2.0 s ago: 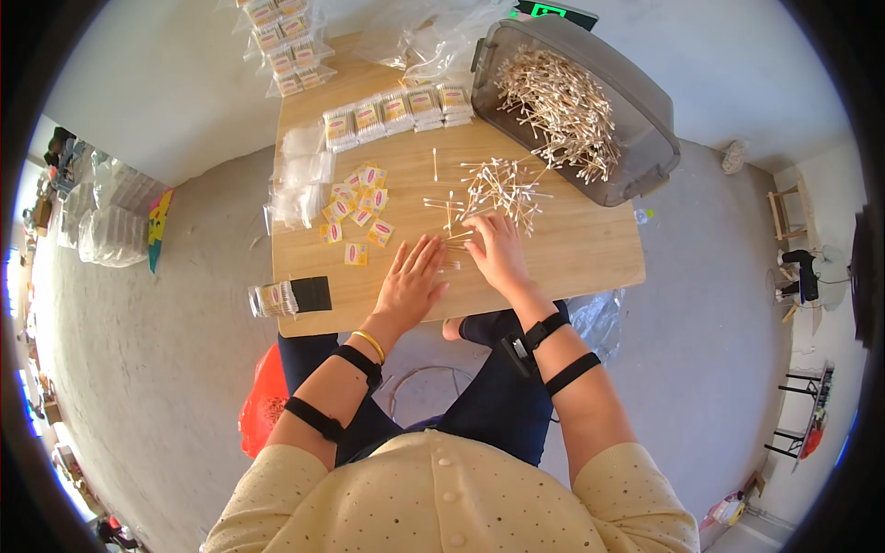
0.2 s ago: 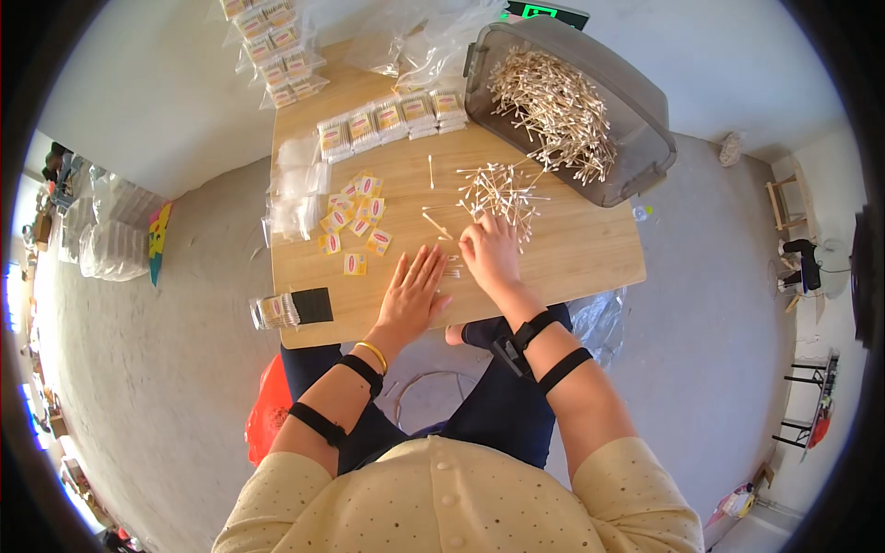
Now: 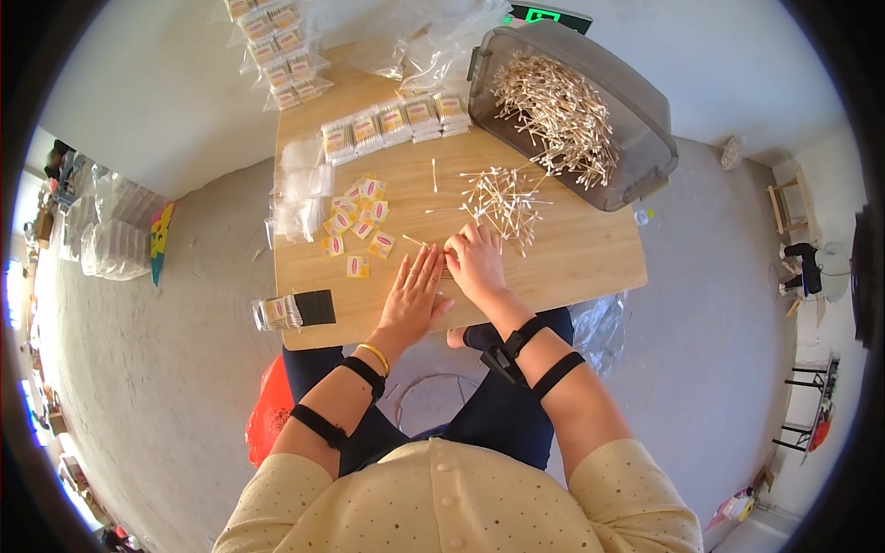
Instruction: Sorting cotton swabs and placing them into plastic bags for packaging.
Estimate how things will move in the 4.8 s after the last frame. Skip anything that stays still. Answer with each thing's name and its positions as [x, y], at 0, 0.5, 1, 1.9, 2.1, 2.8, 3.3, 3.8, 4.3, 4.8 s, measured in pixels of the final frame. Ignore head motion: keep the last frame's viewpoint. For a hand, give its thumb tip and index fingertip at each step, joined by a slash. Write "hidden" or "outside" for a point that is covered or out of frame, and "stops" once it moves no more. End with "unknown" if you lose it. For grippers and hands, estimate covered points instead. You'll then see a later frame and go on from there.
row of cotton swabs: [445, 268] [445, 268] [447, 267] [442, 263] [441, 270] [431, 269] [427, 270] [418, 271] [425, 265] [428, 268]
left hand: [451, 300]/[440, 256] [448, 278]/[430, 232] [446, 289]/[431, 243] [449, 291]/[431, 242] [449, 299]/[431, 247] [440, 289]/[421, 237] [417, 305]/[386, 263] [425, 295]/[399, 257] [419, 291]/[409, 251] [393, 301]/[385, 268]
right hand: [451, 253]/[452, 248] [447, 222]/[446, 222] [478, 262]/[472, 252] [472, 256]/[464, 240] [469, 260]/[462, 243] [443, 253]/[437, 235] [447, 288]/[457, 253] [421, 282]/[437, 242] [425, 281]/[438, 241] [441, 309]/[430, 282]

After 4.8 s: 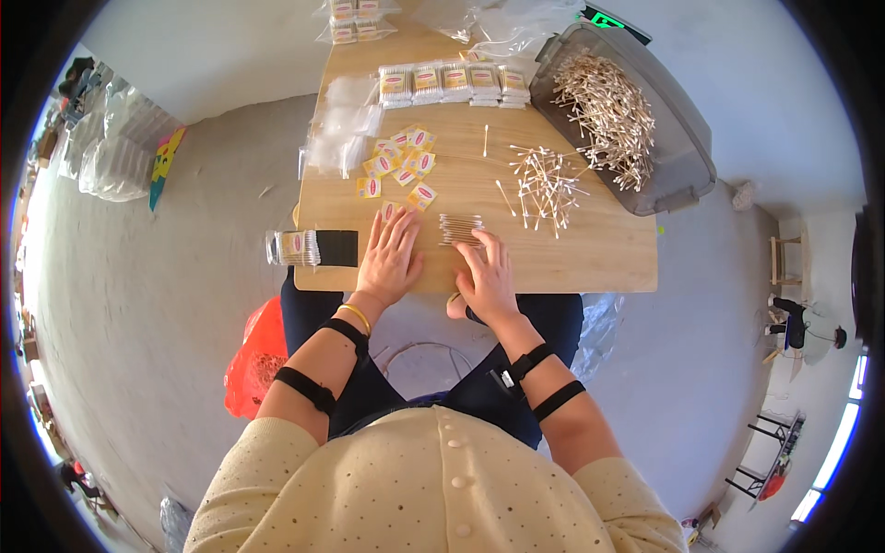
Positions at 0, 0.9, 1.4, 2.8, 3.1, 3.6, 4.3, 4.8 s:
row of cotton swabs: [460, 229] [460, 230] [460, 229] [462, 237] [462, 237] [447, 238] [441, 237] [439, 235]
single cotton swab: [505, 198] [505, 198] [505, 198] [469, 207] hidden hidden hidden hidden
left hand: [417, 256]/[417, 221] [415, 253]/[418, 225] [415, 253]/[419, 225] [413, 252]/[419, 227] [422, 258]/[419, 222] [456, 262]/[426, 213] [447, 265]/[422, 216] [444, 260]/[424, 213]
right hand: [465, 273]/[460, 244] [465, 250]/[464, 233] [468, 241]/[465, 228] [473, 213]/[474, 211] [485, 238]/[488, 218] [449, 260]/[468, 218] [438, 260]/[463, 216] [434, 259]/[460, 215]

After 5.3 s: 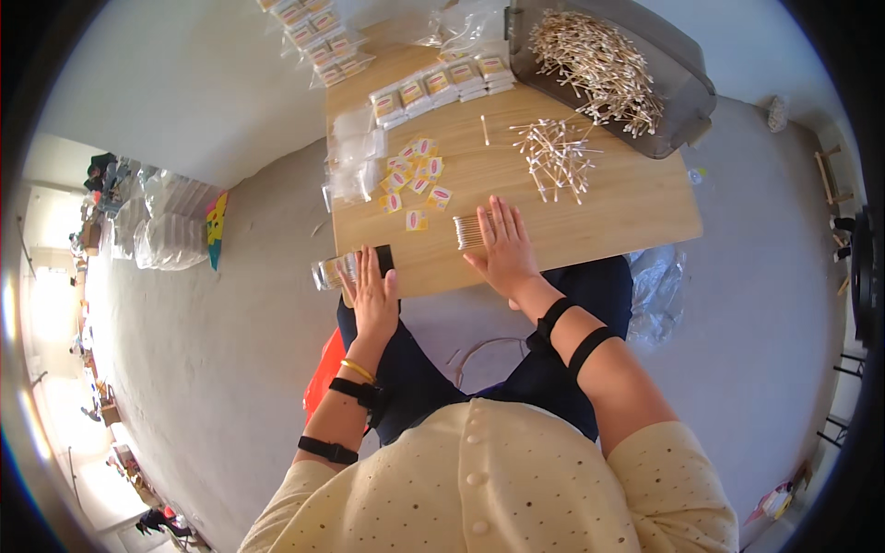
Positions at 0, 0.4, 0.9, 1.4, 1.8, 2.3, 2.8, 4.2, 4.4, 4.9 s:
labeled plastic bag of cotton swabs: [333, 272] [333, 272] [352, 266] [354, 267] [349, 268] [345, 268] [333, 272] [315, 276] [280, 289] [331, 291]
row of cotton swabs: [473, 231] [405, 269] [388, 260] [379, 262] [368, 264] [373, 263] hidden hidden hidden hidden
left hand: [391, 272]/[369, 247] [327, 294]/[308, 284] [326, 247]/[338, 265] [330, 250]/[349, 257] [324, 249]/[343, 263] [337, 261]/[346, 261] [338, 263]/[344, 260] [324, 264]/[328, 264] [288, 278]/[294, 271] [331, 296]/[319, 252]
right hand: [468, 253]/[485, 206] [408, 285]/[410, 241] [391, 279]/[393, 238] [388, 277]/[384, 239] [364, 288]/[367, 242] [369, 291]/[377, 242] [372, 285]/[369, 247] [348, 281]/[345, 273] [313, 286]/[319, 279] [373, 272]/[377, 262]

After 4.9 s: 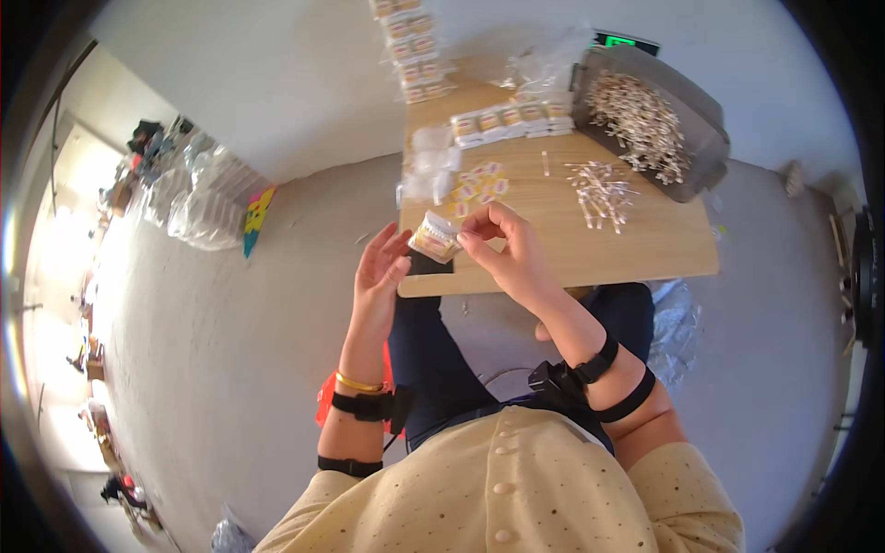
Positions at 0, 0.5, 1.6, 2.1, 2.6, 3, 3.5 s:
labeled plastic bag of cotton swabs: [436, 238] [535, 279] [537, 271] [531, 254] [538, 250] [536, 263] [533, 266]
left hand: [413, 260]/[404, 225] [525, 287]/[539, 262] [525, 263]/[521, 244] [513, 241]/[515, 233] [529, 238]/[520, 241] [530, 255]/[519, 259] [526, 261]/[512, 263]
right hand: [462, 241]/[466, 235] [560, 296]/[565, 263] [553, 260]/[547, 249] [549, 234]/[544, 234] [547, 237]/[545, 239] [539, 261]/[549, 265] [534, 269]/[547, 273]

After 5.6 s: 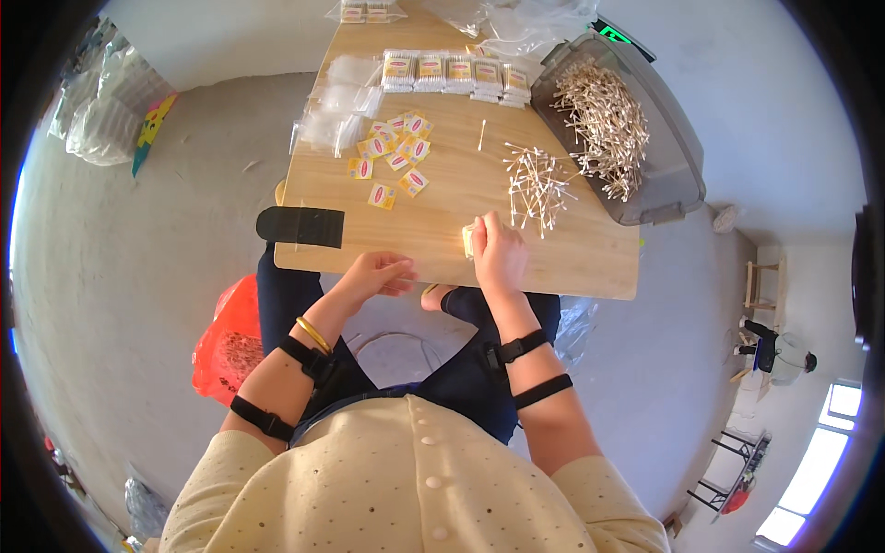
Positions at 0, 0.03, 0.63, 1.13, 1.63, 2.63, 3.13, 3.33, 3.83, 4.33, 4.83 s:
labeled plastic bag of cotton swabs: [470, 242] [472, 242] [464, 251] [465, 350] [452, 406] [387, 312] [425, 207] [415, 127] [406, 63] stops
empty clear plastic bag: hidden hidden hidden hidden hidden hidden hidden hidden hidden [358, 102] [339, 224]
left hand: [412, 262]/[413, 265] [409, 262]/[412, 266] [437, 243]/[447, 245] [450, 347]/[452, 329] [436, 377]/[446, 369] [391, 315]/[391, 292] [384, 226]/[377, 218] [364, 238]/[358, 235] [367, 248]/[362, 244] [373, 247]/[368, 244] [337, 225]/[351, 226]
right hand: [477, 216]/[489, 230] [477, 214]/[487, 228] [510, 221]/[495, 243] [470, 308]/[461, 283] [461, 348]/[469, 295] [412, 275]/[415, 264] [433, 219]/[433, 220] [428, 142]/[426, 143] [413, 76]/[432, 71] [347, 102]/[360, 93] [359, 267]/[351, 243]

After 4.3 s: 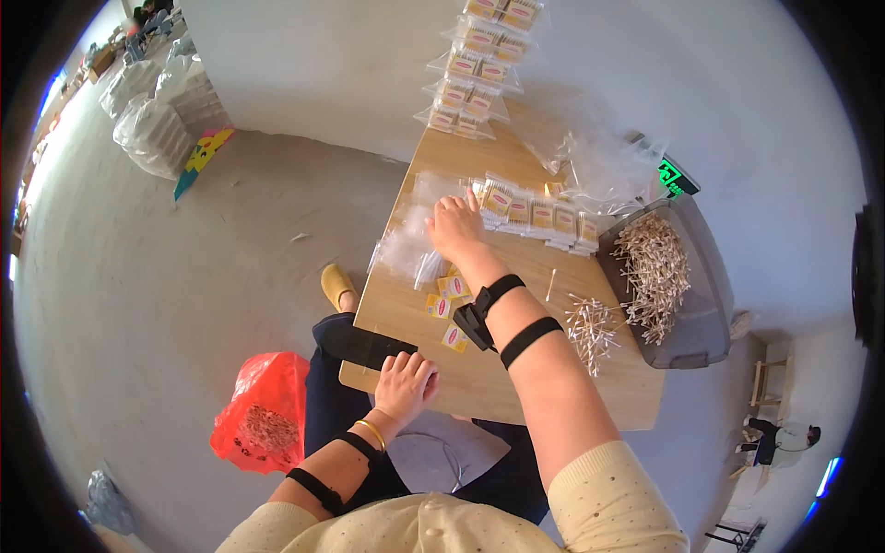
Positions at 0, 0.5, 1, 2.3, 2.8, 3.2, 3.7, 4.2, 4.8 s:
empty clear plastic bag: [434, 221] [411, 362] [442, 403] [448, 442] [435, 460] [317, 371] [323, 332] [337, 339] [347, 344]
left hand: [433, 374]/[430, 372] [407, 353]/[416, 352] [431, 390]/[438, 388] [435, 424]/[427, 408] [432, 459]/[450, 414] [331, 383]/[324, 345] [330, 350]/[331, 309] [376, 362]/[382, 324] [495, 428]/[511, 401]
right hand: [425, 219]/[437, 211] [426, 400]/[423, 378] [467, 409]/[459, 401] [446, 425]/[457, 425] [434, 439]/[445, 443] [423, 413]/[423, 415] [437, 407]/[433, 412] [464, 403]/[463, 403] [554, 342]/[565, 340]

